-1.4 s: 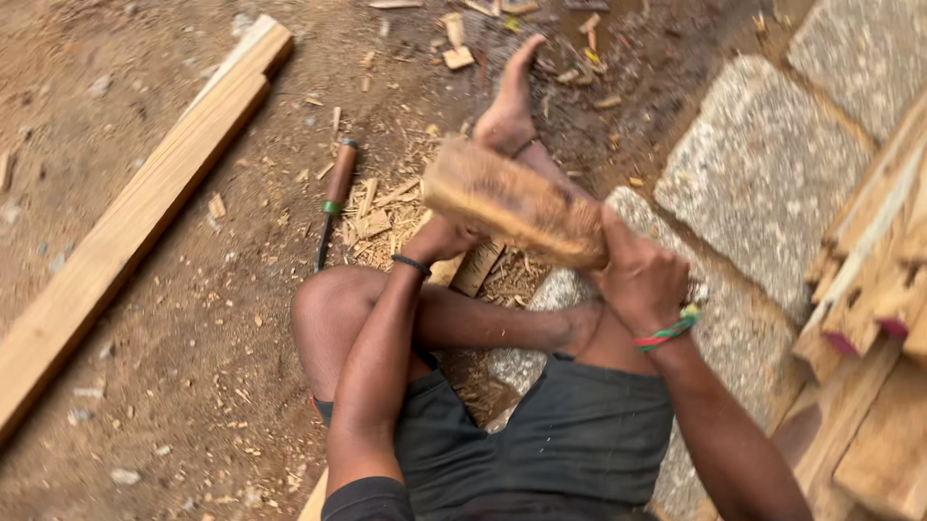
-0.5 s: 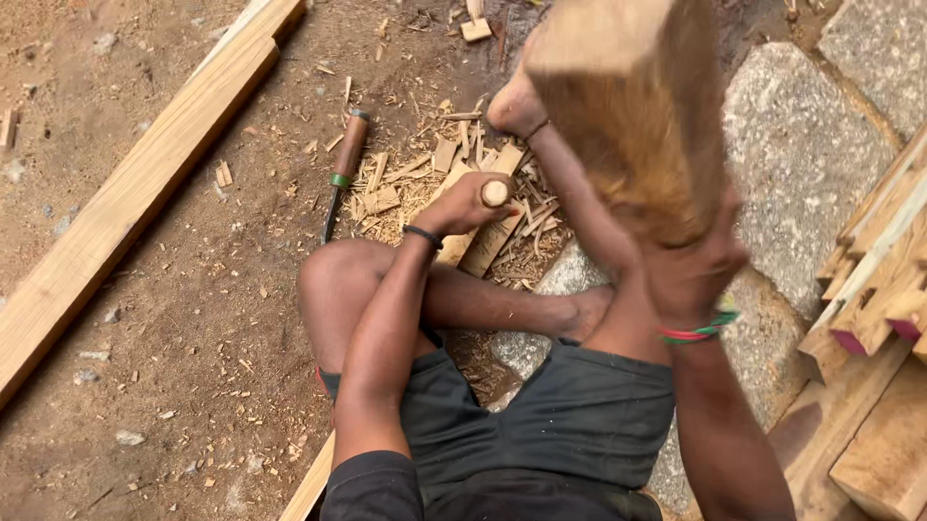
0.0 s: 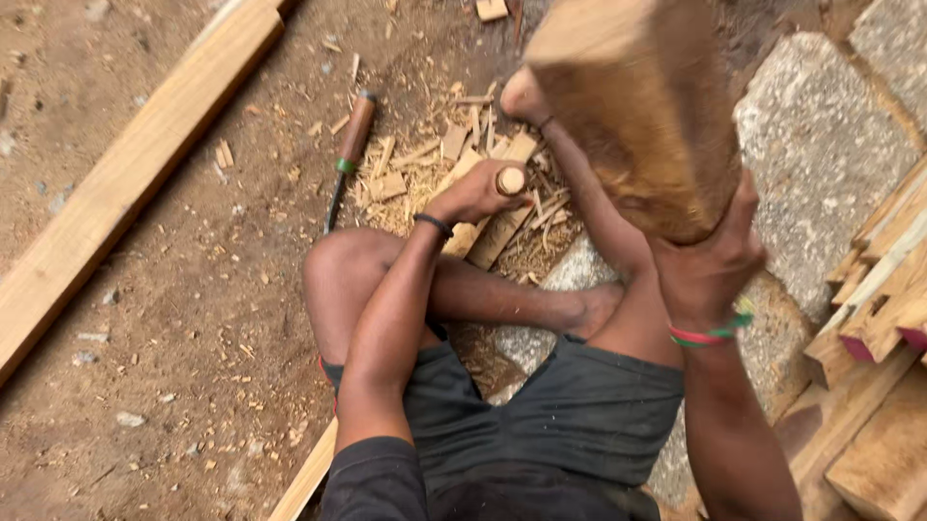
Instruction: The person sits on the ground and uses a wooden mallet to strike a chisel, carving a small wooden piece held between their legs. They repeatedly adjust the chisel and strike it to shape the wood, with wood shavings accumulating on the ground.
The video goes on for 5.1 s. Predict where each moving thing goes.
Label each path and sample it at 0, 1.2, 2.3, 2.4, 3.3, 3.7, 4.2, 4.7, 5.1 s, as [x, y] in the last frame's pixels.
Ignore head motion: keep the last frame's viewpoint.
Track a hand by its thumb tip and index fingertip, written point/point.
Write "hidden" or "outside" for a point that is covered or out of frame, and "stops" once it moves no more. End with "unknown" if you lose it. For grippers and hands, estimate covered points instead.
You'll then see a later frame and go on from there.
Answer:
wooden mallet: [652, 137] [765, 344] [745, 314] [789, 307] [605, 171] [588, 197] [553, 198] [536, 199] [623, 188]
wide chisel with pale wooden handle: [508, 184] [453, 174] [517, 207] [516, 207] [508, 227] hidden hidden hidden [482, 200]
left hand: [528, 204]/[517, 193] [497, 175]/[482, 171] [541, 222]/[524, 210] [542, 226]/[527, 213] [521, 234]/[521, 211] [523, 224]/[523, 206] [490, 236]/[487, 212] [501, 244]/[489, 234] [516, 214]/[498, 212]
right hand: [641, 208]/[736, 176] [707, 373]/[738, 380] [697, 347]/[725, 338] [718, 339]/[754, 336] [631, 235]/[729, 179] [623, 249]/[668, 185] [611, 223]/[620, 170] [607, 224]/[610, 173] [628, 266]/[687, 199]

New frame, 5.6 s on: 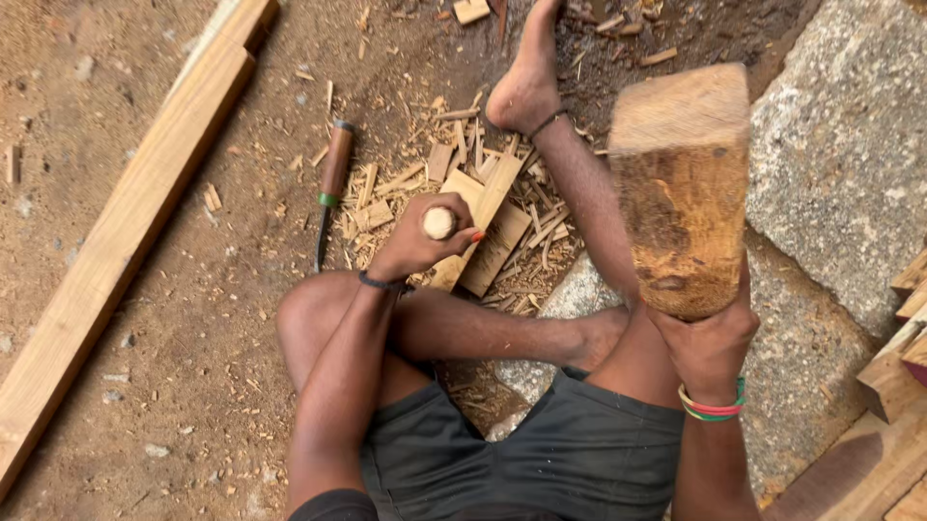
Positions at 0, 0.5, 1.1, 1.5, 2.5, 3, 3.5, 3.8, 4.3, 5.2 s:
wooden mallet: [684, 210] [698, 192] [504, 221] [513, 228] [773, 305] [773, 300] [770, 290] [759, 274] [516, 230] [565, 233]
wide chisel with pale wooden handle: [439, 224] [471, 233] hidden hidden [425, 218] [497, 230] [503, 235] [496, 241] hidden hidden
left hand: [481, 237]/[460, 234] [504, 243]/[481, 236] [492, 248]/[493, 223] [491, 242]/[498, 220] [450, 212]/[446, 188] [502, 241]/[491, 227] [519, 241]/[505, 230] [518, 251]/[510, 236] [501, 270]/[501, 241] [478, 271]/[479, 241]
right hand: [644, 291]/[715, 241] [648, 272]/[761, 224] [572, 267]/[599, 207] [583, 266]/[588, 212] [706, 375]/[720, 366] [706, 356]/[728, 345] [694, 357]/[720, 347] [678, 341]/[748, 322] [573, 280]/[609, 212] [631, 270]/[708, 196]

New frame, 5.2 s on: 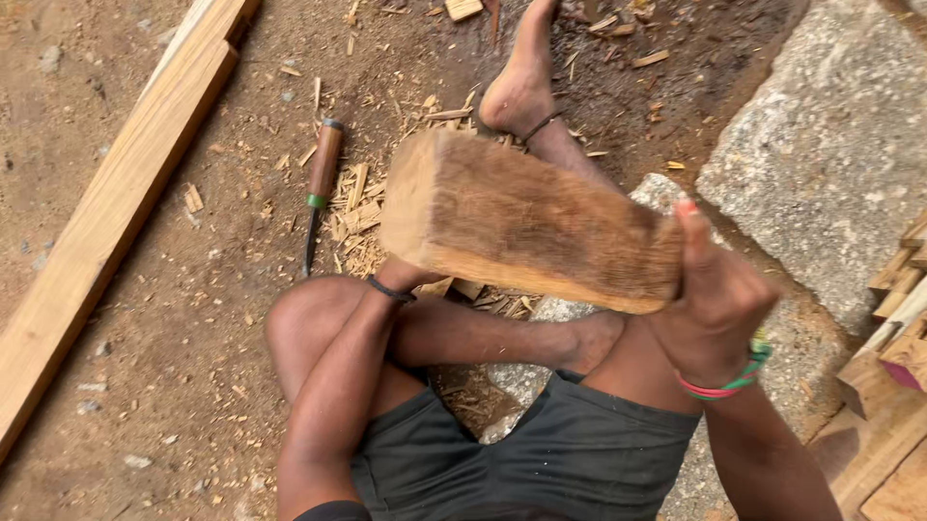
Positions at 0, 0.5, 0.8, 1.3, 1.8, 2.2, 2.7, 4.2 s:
wooden mallet: [550, 229] [492, 212] [483, 205] [491, 211] [554, 253] [729, 286] [743, 274] [732, 286]
wide chisel with pale wooden handle: hidden hidden hidden hidden [428, 224] [402, 143] [382, 173] [382, 173]
narrow chisel with green band: [319, 191] [319, 191] [319, 191] [319, 191] [319, 191] [319, 191] [323, 150] [430, 133]
left hand: [459, 260]/[459, 229] [447, 246]/[439, 218] [429, 243]/[424, 218] [455, 246]/[453, 225] [458, 236]/[448, 235] [422, 149]/[398, 123] [345, 143]/[299, 117] [462, 146]/[452, 96]
right hand: [613, 265]/[689, 196] [601, 209]/[563, 158] [574, 193]/[580, 140] [590, 234]/[582, 173] [589, 315]/[620, 249] [663, 354]/[683, 345] [674, 342]/[694, 326] [677, 356]/[700, 343]

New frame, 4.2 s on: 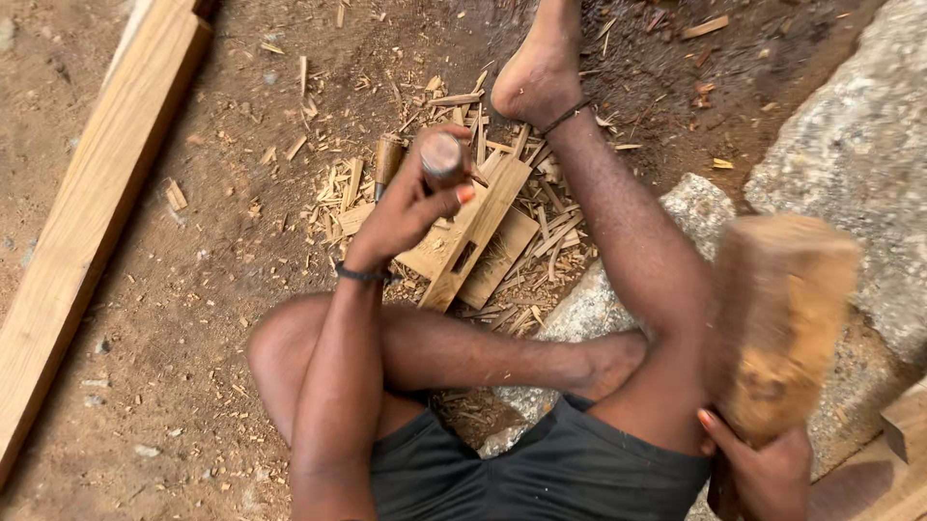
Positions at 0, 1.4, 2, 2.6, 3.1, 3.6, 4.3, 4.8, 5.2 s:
wooden mallet: [775, 344] [652, 343] [708, 344] [677, 344] [758, 404] [617, 308] [692, 299] [618, 288] [759, 402]
narrow chisel with green band: [440, 181] [482, 248] [469, 241] [451, 233] [524, 328] [513, 322] [498, 313] [477, 291] [489, 269]
left hand: [477, 193]/[468, 132] [538, 246]/[535, 195] [518, 248]/[504, 235] [513, 227]/[501, 209] [560, 327]/[554, 292] [554, 320]/[553, 267] [542, 303]/[542, 262] [524, 277]/[532, 230] [536, 265]/[532, 240]
right hand: [706, 417]/[732, 403] [645, 417]/[720, 384] [664, 414]/[724, 392] [652, 415]/[723, 389] [671, 447]/[748, 453] [657, 382]/[746, 369] [696, 394]/[813, 375] [645, 379]/[733, 334] [682, 473]/[749, 445]

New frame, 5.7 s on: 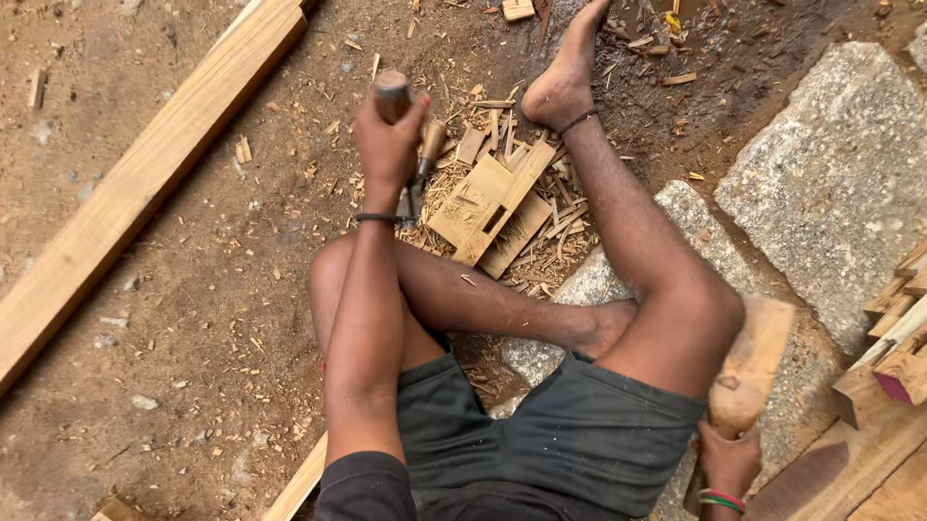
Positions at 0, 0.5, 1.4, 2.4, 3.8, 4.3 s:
wooden mallet: [746, 373] [734, 381] [738, 323] [760, 313] [872, 390] [569, 207]
wide chisel with pale wooden handle: [422, 172] [422, 172] [515, 114] [500, 160] [531, 201] hidden
narrow chisel with green band: [397, 133] [372, 141] [365, 157] stops
left hand: [424, 98]/[410, 94] [392, 126]/[368, 116] [521, 135]/[518, 118] [527, 179]/[520, 171] [552, 220]/[538, 210] [543, 226]/[547, 201]
right hand: [701, 412]/[735, 416] [677, 357]/[712, 355] [546, 59]/[569, 34] [575, 122]/[596, 101] [755, 369]/[862, 365] [603, 281]/[651, 212]

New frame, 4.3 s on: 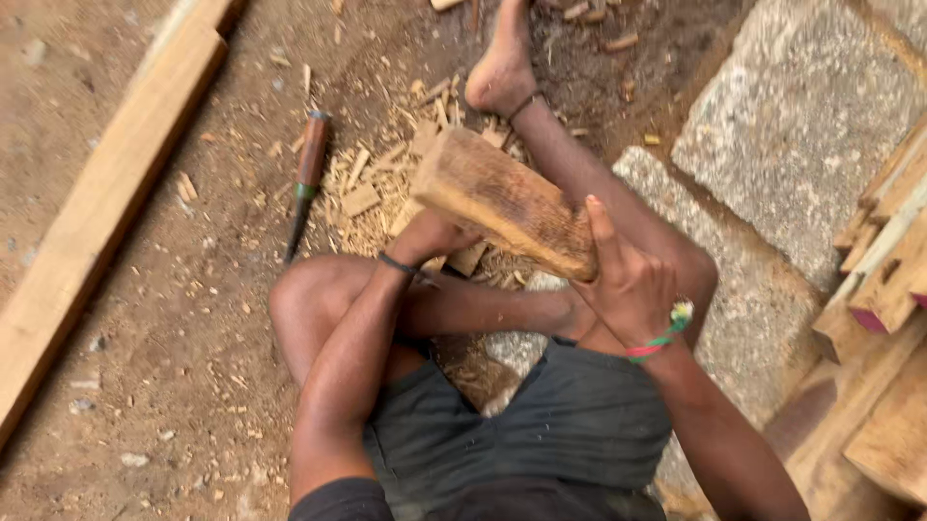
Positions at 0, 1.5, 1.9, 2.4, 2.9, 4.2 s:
wooden mallet: [519, 210] [498, 217] [513, 178] [539, 220] [582, 224] [521, 213]
wide chisel with pale wooden handle: hidden hidden [468, 222] [482, 225] [406, 183] hidden
left hand: [497, 232]/[498, 204] [481, 249]/[481, 218] [486, 237]/[488, 200] [501, 239]/[498, 214] [449, 186]/[434, 186] [480, 223]/[480, 197]
right hand: [564, 281]/[602, 204] [561, 262]/[562, 194] [552, 251]/[603, 174] [571, 285]/[598, 201] [550, 300]/[562, 283] [571, 271]/[594, 193]

